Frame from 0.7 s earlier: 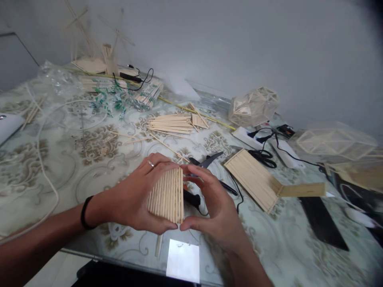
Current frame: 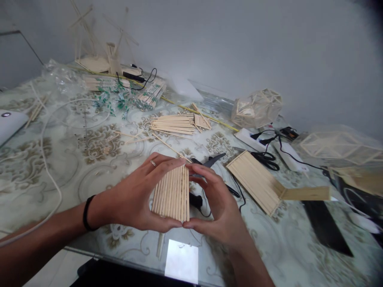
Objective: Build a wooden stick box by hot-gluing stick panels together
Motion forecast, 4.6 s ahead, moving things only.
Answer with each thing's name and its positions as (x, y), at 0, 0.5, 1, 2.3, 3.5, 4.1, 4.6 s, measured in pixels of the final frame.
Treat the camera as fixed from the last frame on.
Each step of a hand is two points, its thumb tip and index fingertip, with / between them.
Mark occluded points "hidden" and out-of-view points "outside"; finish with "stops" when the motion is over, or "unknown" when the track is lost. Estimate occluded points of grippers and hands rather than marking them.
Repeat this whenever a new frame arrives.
small wooden stick box: (172, 194) (171, 192) (169, 192) (135, 218) (137, 214) (134, 214) (156, 226)
left hand: (179, 222)/(194, 162) (174, 214)/(194, 166) (175, 214)/(193, 168) (133, 233)/(148, 195) (134, 228)/(147, 193) (133, 227)/(147, 196) (153, 242)/(164, 205)
right hand: (181, 225)/(193, 168) (186, 227)/(196, 166) (183, 223)/(195, 167) (146, 239)/(145, 196) (146, 230)/(145, 193) (171, 222)/(167, 204) (179, 244)/(175, 222)

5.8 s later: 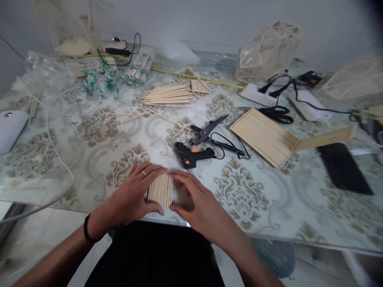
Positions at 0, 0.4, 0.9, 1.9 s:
left hand: (162, 212)/(170, 171) (163, 212)/(169, 177) (158, 203)/(167, 175) (164, 203)/(169, 174)
right hand: (173, 206)/(169, 177) (174, 205)/(169, 174) (173, 209)/(174, 186) (267, 186)/(259, 196)

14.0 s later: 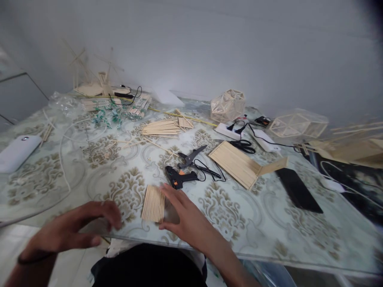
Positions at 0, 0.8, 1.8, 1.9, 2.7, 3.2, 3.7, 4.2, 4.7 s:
small wooden stick box: (153, 204) (153, 174) (165, 169) (165, 169) (162, 168) (163, 169) (162, 169) (162, 169) (163, 172)
black and orange hot glue gun: (179, 177) (186, 163) (199, 167) (200, 167) (200, 173) (201, 172) (199, 175) (198, 178) (197, 181)
left hand: (109, 230)/(116, 228) (154, 189)/(158, 157) (167, 187)/(169, 147) (167, 188)/(170, 147) (169, 189)/(173, 147) (167, 192)/(172, 149) (167, 190)/(172, 150) (165, 191)/(170, 149) (165, 198)/(170, 153)
right hand: (160, 228)/(157, 188) (189, 169)/(184, 160) (190, 171)/(191, 178) (190, 171)/(191, 178) (185, 175)/(193, 183) (185, 175)/(193, 182) (182, 177)/(190, 182) (179, 179)/(192, 185) (178, 183)/(187, 189)

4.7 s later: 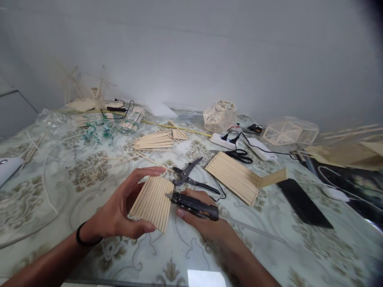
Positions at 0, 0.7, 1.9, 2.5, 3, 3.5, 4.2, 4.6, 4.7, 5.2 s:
small wooden stick box: (153, 202) (155, 200) (155, 202) (155, 199) (154, 193) (158, 195) (155, 193) (153, 189) (154, 190) (158, 200)
black and orange hot glue gun: (194, 205) (193, 203) (195, 195) (193, 206) (193, 216) (193, 197) (192, 205) (192, 212) (192, 213) (195, 195)
left hand: (154, 238)/(160, 176) (157, 235)/(159, 177) (160, 237)/(161, 178) (159, 233)/(158, 175) (160, 225)/(155, 171) (161, 232)/(157, 170) (160, 227)/(156, 168) (160, 216)/(154, 168) (159, 220)/(154, 169) (159, 236)/(161, 173)
right hand: (172, 209)/(183, 214) (173, 206)/(192, 211) (175, 195)/(189, 203) (172, 209)/(182, 216) (169, 224)/(180, 224) (174, 200)/(188, 202) (170, 210)/(188, 212) (170, 220)/(185, 220) (171, 220)/(185, 221) (176, 196)/(180, 201)

